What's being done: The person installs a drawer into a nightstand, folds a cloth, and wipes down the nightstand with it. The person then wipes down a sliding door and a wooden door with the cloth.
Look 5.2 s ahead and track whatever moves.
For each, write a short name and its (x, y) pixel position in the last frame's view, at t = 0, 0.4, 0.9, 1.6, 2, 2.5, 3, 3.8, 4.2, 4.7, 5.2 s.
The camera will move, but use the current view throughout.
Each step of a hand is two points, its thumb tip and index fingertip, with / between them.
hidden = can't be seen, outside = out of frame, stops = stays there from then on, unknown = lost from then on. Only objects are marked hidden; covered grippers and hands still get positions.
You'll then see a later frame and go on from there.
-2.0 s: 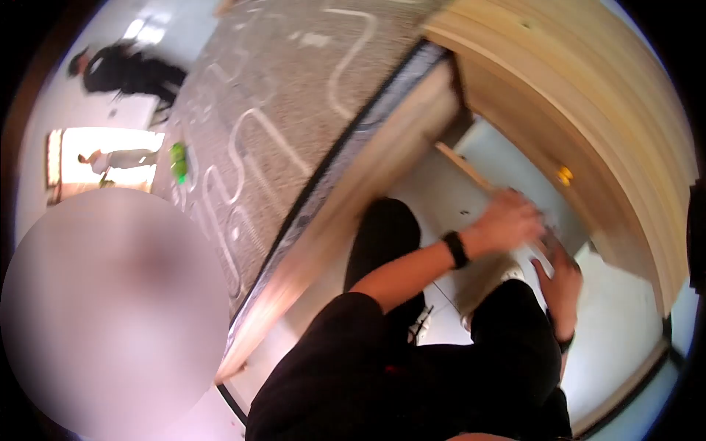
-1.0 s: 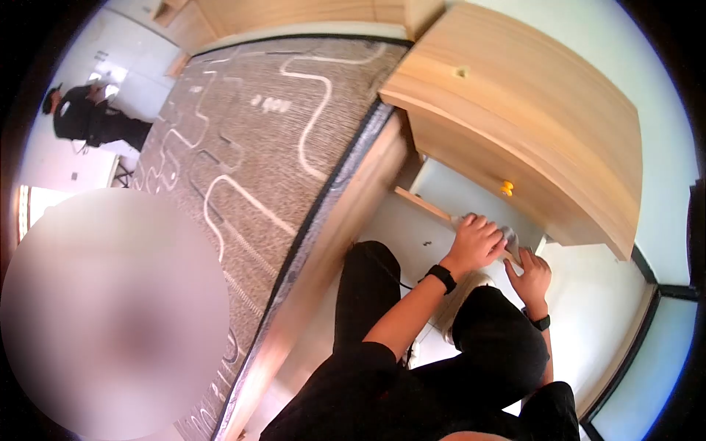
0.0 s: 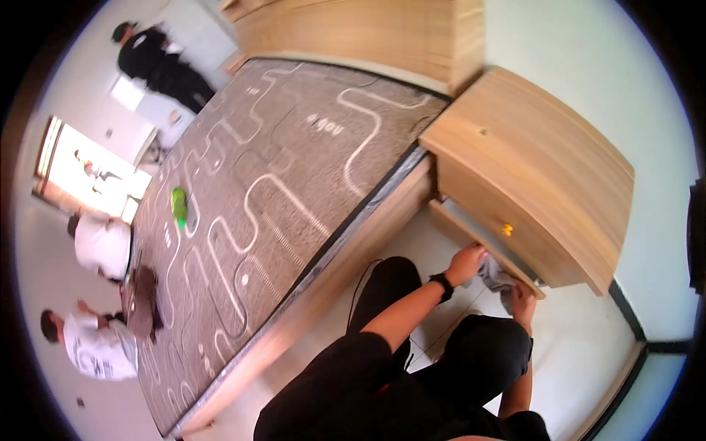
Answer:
gray cloth: (498, 281) (493, 285) (533, 225) (544, 241) (546, 244) (534, 267) (504, 280) (528, 192) (534, 190) (545, 219) (567, 242)
wooden drawer with yellow knob: (485, 249) (488, 251) (500, 253) stops
left hand: (493, 250)/(494, 246) (483, 261)/(490, 256) (527, 188)/(538, 181) (529, 196)/(534, 169) (534, 265)/(529, 220) (510, 242)/(519, 231) (493, 267)/(505, 258) (533, 186)/(533, 150) (531, 184)/(526, 156) (532, 193)/(532, 166) (544, 230)/(561, 204)
right hand: (520, 286)/(523, 276) (531, 299)/(531, 288) (578, 251)/(572, 230) (575, 245)/(577, 228) (578, 242)/(580, 227) (566, 294)/(573, 264) (516, 307)/(519, 278) (529, 235)/(562, 187) (529, 217)/(548, 180) (559, 245)/(568, 210) (574, 274)/(584, 226)

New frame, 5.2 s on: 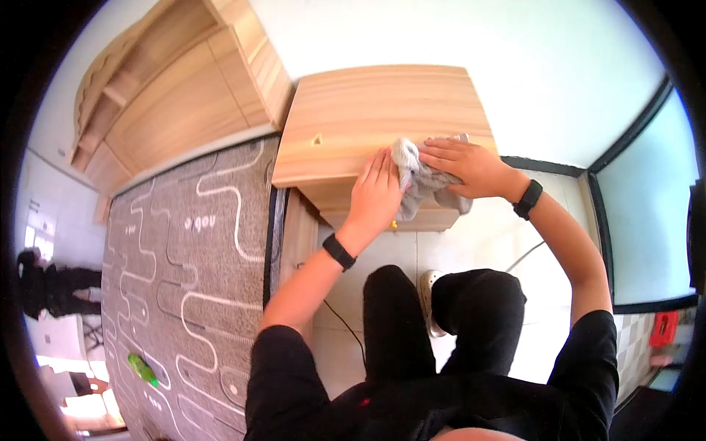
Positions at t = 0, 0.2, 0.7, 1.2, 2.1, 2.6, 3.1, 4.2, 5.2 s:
gray cloth: (422, 176) (435, 182) (419, 177) (460, 176) (460, 140) (465, 146) (470, 146) (479, 168) (465, 116)
left hand: (400, 185)/(396, 156) (395, 189)/(391, 161) (382, 181)/(379, 168) (430, 194)/(413, 174) (472, 153)/(448, 144) (471, 163)/(452, 148) (471, 166)/(460, 149) (477, 191)/(462, 172) (436, 144)/(429, 117)
right hand: (450, 191)/(424, 155) (435, 187)/(424, 148) (437, 186)/(422, 154) (477, 144)/(464, 137) (443, 103)/(430, 93) (442, 106)/(430, 101) (447, 107)/(439, 103) (452, 128)/(440, 124) (469, 80)/(456, 65)

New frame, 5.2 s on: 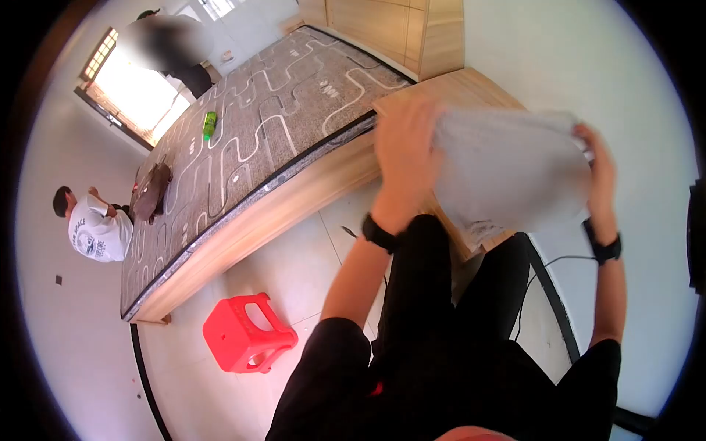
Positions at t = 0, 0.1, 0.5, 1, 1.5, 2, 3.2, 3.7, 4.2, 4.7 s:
gray cloth: (510, 171) (500, 196) (497, 193) (501, 197) (502, 203) (488, 178) (483, 165) (498, 177) (487, 174) (499, 181)
left hand: (445, 150)/(452, 124) (465, 194)/(475, 174) (467, 189)/(468, 177) (467, 191)/(467, 179) (452, 179)/(453, 173) (452, 189)/(448, 190) (380, 149)/(371, 131) (497, 212)/(481, 177) (445, 163)/(435, 150) (436, 204)/(428, 190)
right hand: (567, 168)/(558, 139) (529, 189)/(521, 164) (525, 187)/(517, 162) (528, 184)/(530, 154) (546, 160)/(545, 146) (530, 167)/(543, 144) (620, 132)/(605, 115) (521, 178)/(540, 158) (541, 148)/(543, 148) (552, 154)/(549, 145)

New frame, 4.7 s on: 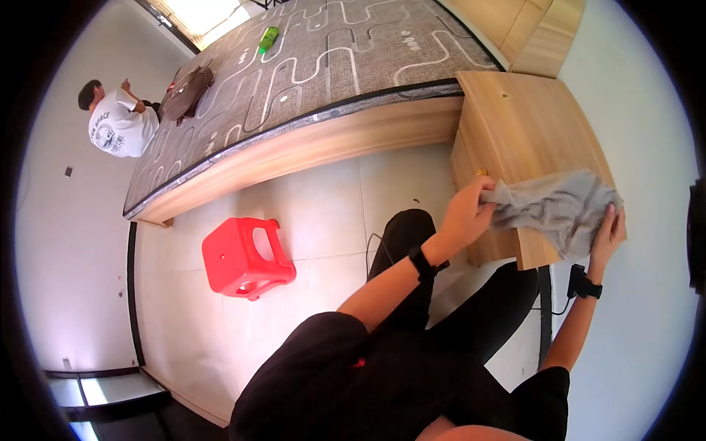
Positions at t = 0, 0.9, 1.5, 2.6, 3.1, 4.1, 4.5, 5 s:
gray cloth: (557, 207) (550, 201) (548, 193) (518, 240) (513, 251) (533, 213) (526, 242) (389, 251)
left hand: (493, 203)/(491, 186) (548, 218)/(539, 179) (544, 204)/(536, 171) (503, 270)/(512, 254) (505, 286)/(514, 260) (535, 243)/(539, 220) (525, 280)/(530, 257) (388, 210)/(415, 225)
right hand: (610, 206)/(611, 195) (567, 211)/(587, 194) (565, 207)/(585, 189) (533, 258)/(534, 255) (539, 263)/(537, 262) (551, 240)/(558, 221) (543, 266)/(549, 245) (396, 245)/(391, 237)

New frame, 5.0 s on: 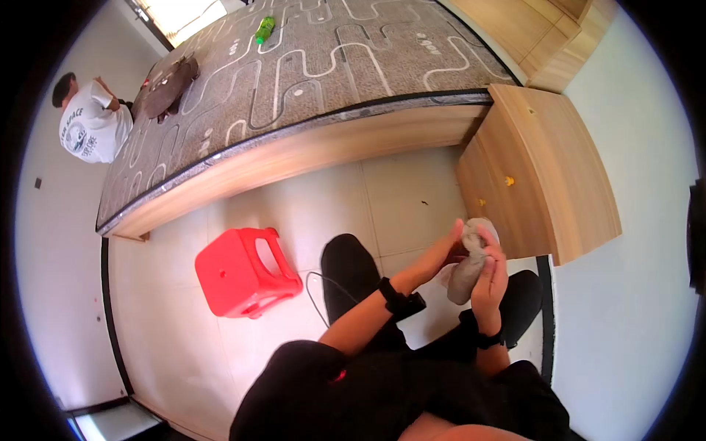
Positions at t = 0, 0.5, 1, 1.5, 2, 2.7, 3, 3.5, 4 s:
gray cloth: (468, 260) (330, 165) (343, 115) (341, 106) (336, 97) (332, 113) (318, 100) (318, 71) (308, 93)
left hand: (462, 220)/(478, 233) (340, 170)/(343, 168) (343, 103)/(340, 88) (304, 104)/(301, 106) (306, 100)/(304, 102) (301, 109)/(303, 103) (272, 97)/(277, 82) (273, 118)/(282, 102) (280, 113)/(277, 98)
right hand: (484, 254)/(478, 247) (437, 166)/(424, 142) (353, 111)/(343, 106) (352, 74)/(347, 67) (348, 75)/(340, 63) (361, 103)/(367, 90) (359, 77)/(356, 65) (364, 84)/(355, 74) (335, 79)/(331, 66)

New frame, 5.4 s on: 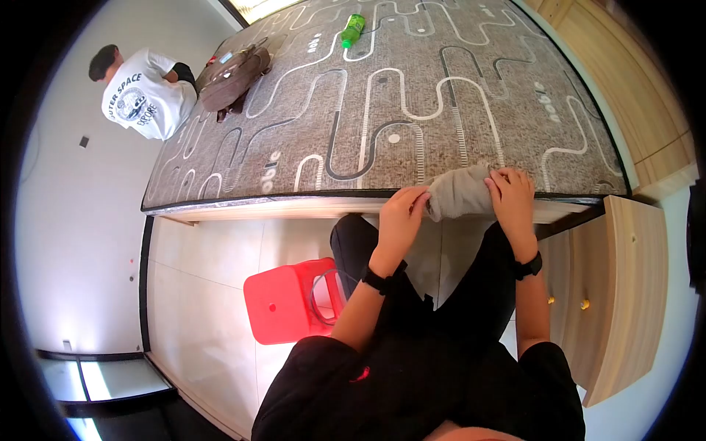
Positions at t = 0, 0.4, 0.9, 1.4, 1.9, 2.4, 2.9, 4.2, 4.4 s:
gray cloth: (459, 192) (456, 197) (459, 196) (442, 225) (425, 161) (347, 171) (448, 166) (433, 158) (427, 163)
left hand: (426, 193)/(424, 185) (430, 198)/(429, 189) (441, 202)/(427, 181) (406, 199)/(355, 162) (427, 184)/(409, 163) (353, 195)/(339, 185) (450, 207)/(450, 184) (433, 196)/(426, 169) (429, 194)/(421, 168)
right hand: (486, 180)/(494, 172) (471, 185)/(488, 167) (474, 186)/(488, 180) (484, 208)/(489, 193) (440, 181)/(449, 157) (362, 191)/(359, 168) (474, 195)/(476, 173) (447, 183)/(450, 164) (445, 180)/(447, 160)

